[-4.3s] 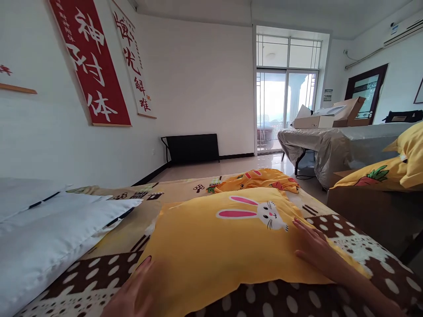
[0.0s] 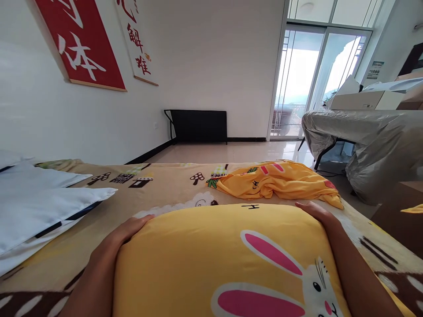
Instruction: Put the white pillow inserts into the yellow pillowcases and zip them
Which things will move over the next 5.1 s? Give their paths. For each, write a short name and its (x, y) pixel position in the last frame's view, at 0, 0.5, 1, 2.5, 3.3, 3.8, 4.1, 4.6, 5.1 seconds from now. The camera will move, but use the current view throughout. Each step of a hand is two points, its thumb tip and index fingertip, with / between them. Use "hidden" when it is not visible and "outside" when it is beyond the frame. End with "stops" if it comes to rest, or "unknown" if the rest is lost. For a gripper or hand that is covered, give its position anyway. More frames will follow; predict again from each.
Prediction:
yellow bunny-print pillow: hidden (227, 262) (227, 257) (247, 298) (241, 304) (232, 286) outside stops

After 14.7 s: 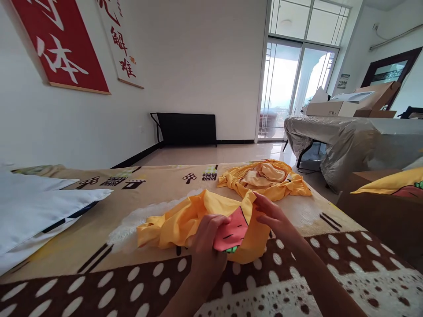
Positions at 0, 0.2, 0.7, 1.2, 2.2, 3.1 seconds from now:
empty yellow printed pillowcase: (205, 225) (207, 226) (209, 225) (218, 222) (242, 226) (226, 228)
left hand: (227, 230)/(228, 224) (226, 222)/(227, 233) (247, 247)/(249, 249) (226, 227)/(233, 223) (223, 227)/(229, 224) (240, 246)/(241, 247)
right hand: (257, 216)/(251, 191) (259, 214)/(256, 191) (258, 221)/(256, 227) (297, 201)/(293, 203) (351, 190)/(360, 190) (246, 253)/(233, 246)

